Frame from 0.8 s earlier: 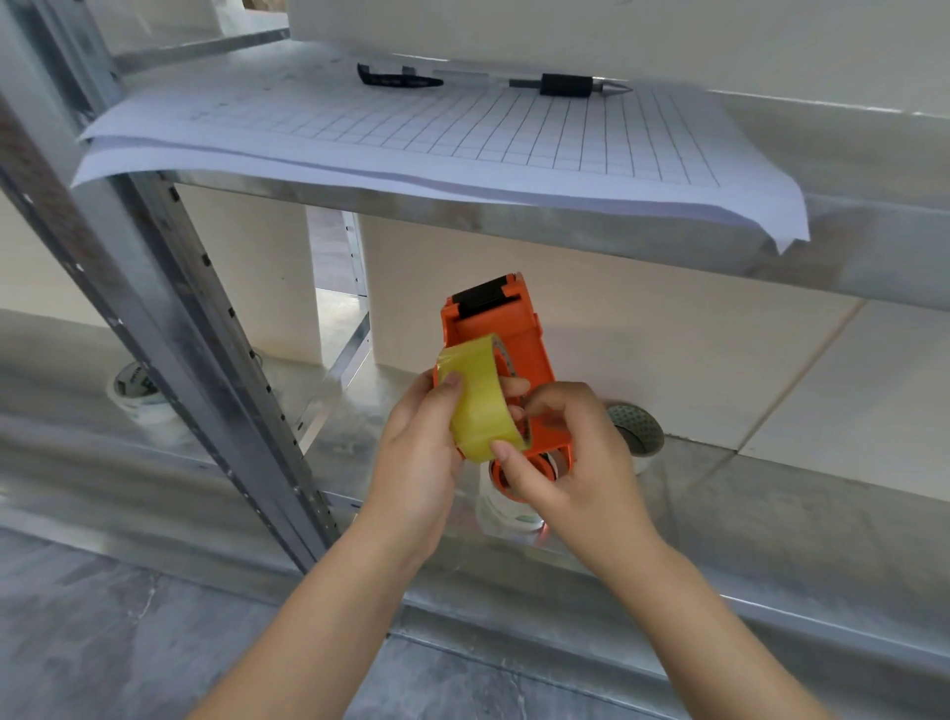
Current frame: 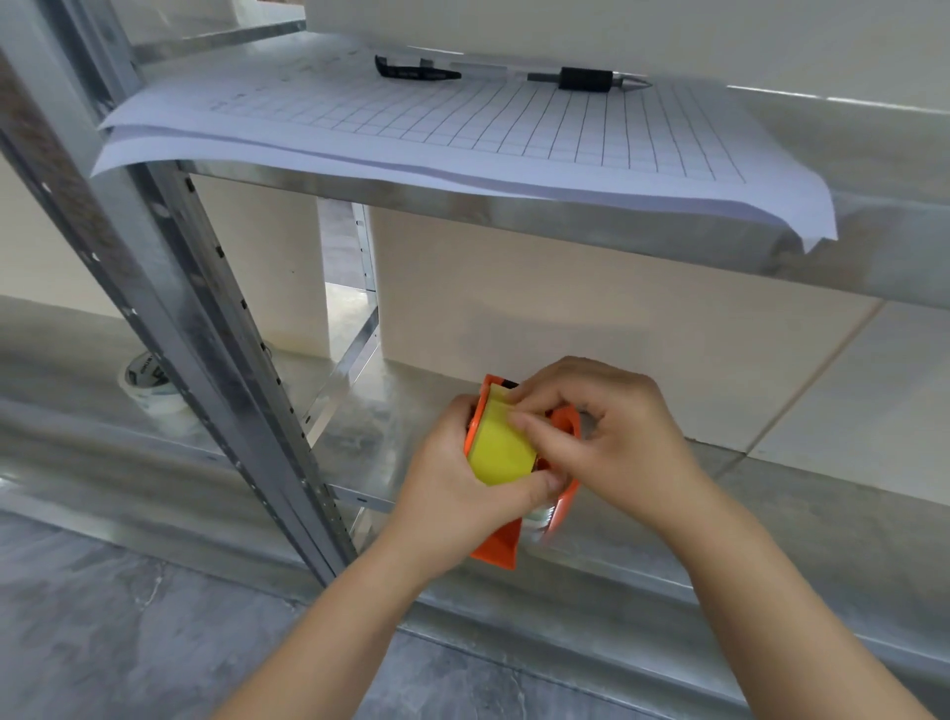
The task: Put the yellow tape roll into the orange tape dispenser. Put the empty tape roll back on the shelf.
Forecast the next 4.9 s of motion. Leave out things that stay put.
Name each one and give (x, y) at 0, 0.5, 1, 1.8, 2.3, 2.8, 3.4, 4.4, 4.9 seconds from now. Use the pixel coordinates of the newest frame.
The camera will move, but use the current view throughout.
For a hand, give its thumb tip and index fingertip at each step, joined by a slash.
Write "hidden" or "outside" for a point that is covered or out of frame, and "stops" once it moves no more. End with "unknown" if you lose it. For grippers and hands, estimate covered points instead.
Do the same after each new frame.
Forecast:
yellow tape roll: (502, 441) (507, 447) (515, 473) (477, 454) (438, 430) (417, 440) (412, 441) stops
orange tape dispenser: (502, 468) (520, 447) (526, 448) (510, 426) (480, 424) (456, 423) (437, 424) (428, 433) (428, 433)
empty tape roll: (631, 437) (631, 437) (631, 437) (631, 437) (631, 437) (631, 437) (631, 437) (631, 437) (654, 437)
left hand: (562, 484)/(528, 418) (567, 501)/(534, 426) (544, 531)/(542, 453) (516, 505)/(503, 444) (485, 463)/(454, 415) (447, 462)/(398, 428) (391, 427)/(396, 439) (583, 412)/(570, 363) (654, 442)/(601, 409)
right hand: (513, 413)/(513, 419) (547, 352)/(548, 367) (565, 320)/(567, 329) (502, 394)/(465, 409) (504, 428)/(445, 434) (443, 464)/(437, 452) (427, 431)/(440, 431) (631, 385)/(626, 371) (659, 464)/(671, 429)

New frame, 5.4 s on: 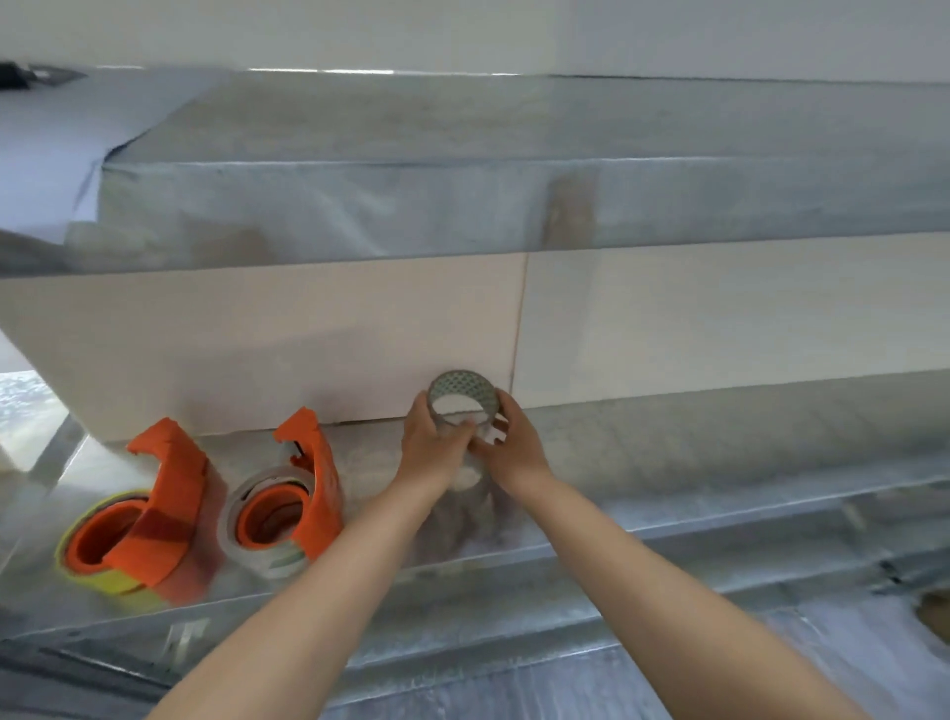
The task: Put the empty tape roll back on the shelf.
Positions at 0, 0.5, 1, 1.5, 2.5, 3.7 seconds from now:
empty tape roll: (463, 407) (639, 462) (920, 573) outside outside outside
left hand: (471, 422)/(444, 395) (646, 485)/(625, 439) (915, 599)/(867, 511) outside outside outside
right hand: (462, 434)/(474, 395) (617, 483)/(651, 449) (871, 593)/(937, 559) outside outside outside

